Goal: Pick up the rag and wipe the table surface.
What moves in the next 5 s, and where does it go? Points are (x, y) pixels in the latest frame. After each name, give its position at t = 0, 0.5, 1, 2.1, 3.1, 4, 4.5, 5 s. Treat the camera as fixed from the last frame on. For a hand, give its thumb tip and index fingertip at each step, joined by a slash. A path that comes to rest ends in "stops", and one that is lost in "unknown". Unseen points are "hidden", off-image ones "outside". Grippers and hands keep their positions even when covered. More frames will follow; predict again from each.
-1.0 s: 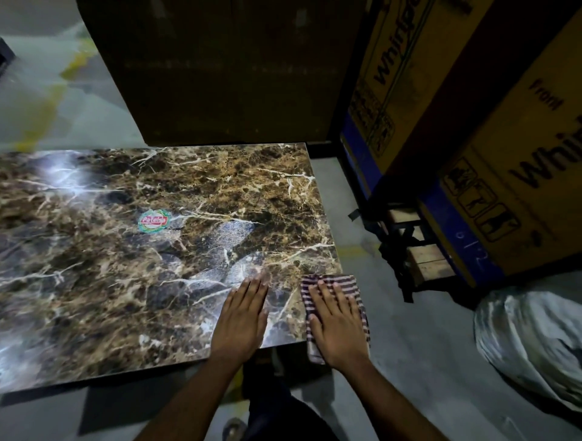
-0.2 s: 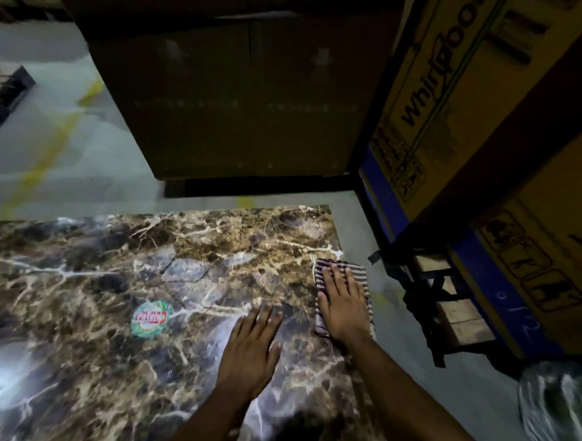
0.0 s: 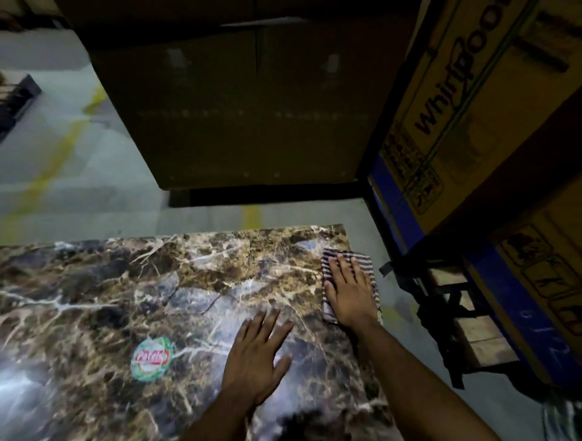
purple and white checkered rag: (350, 285) (285, 247) (114, 262) outside outside (381, 402) (418, 367) (355, 407)
left hand: (289, 356)/(290, 323) (212, 313)/(213, 291) (43, 342)/(50, 318) outside outside outside/(285, 438) outside/(319, 404) (313, 414)/(316, 398)
right hand: (328, 281)/(333, 259) (262, 246)/(269, 229) (78, 267)/(101, 242) outside outside (370, 395)/(368, 360) (422, 347)/(407, 353) (373, 402)/(344, 392)

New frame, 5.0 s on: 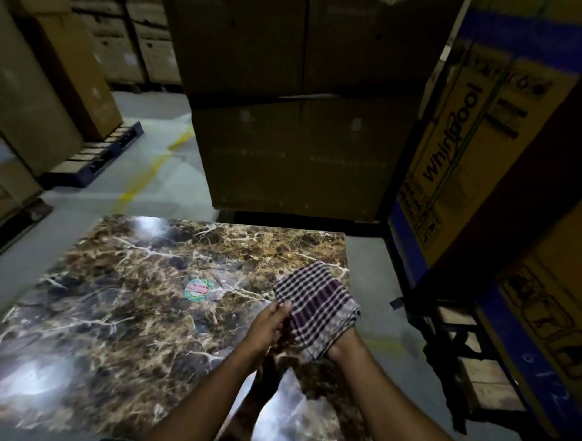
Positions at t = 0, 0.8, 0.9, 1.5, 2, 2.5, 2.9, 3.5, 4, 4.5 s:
purple and white checkered rag: (316, 307) (141, 282) (144, 276) (145, 256) (130, 248) (149, 252) (148, 243) (129, 247) (141, 262) (113, 274)
left hand: (290, 304)/(295, 305) (139, 280)/(148, 272) (136, 276)/(148, 269) (114, 252)/(124, 240) (85, 241)/(96, 235) (111, 256)/(104, 255) (115, 258)/(118, 240) (137, 244)/(127, 211) (144, 254)/(125, 224) (96, 307)/(88, 291)
right hand: (327, 305)/(310, 295) (124, 296)/(153, 280) (139, 292)/(151, 279) (165, 247)/(167, 251) (169, 240)/(172, 236) (180, 255)/(183, 230) (168, 246)/(167, 234) (108, 280)/(113, 259) (141, 241)/(164, 203) (121, 251)/(129, 244)

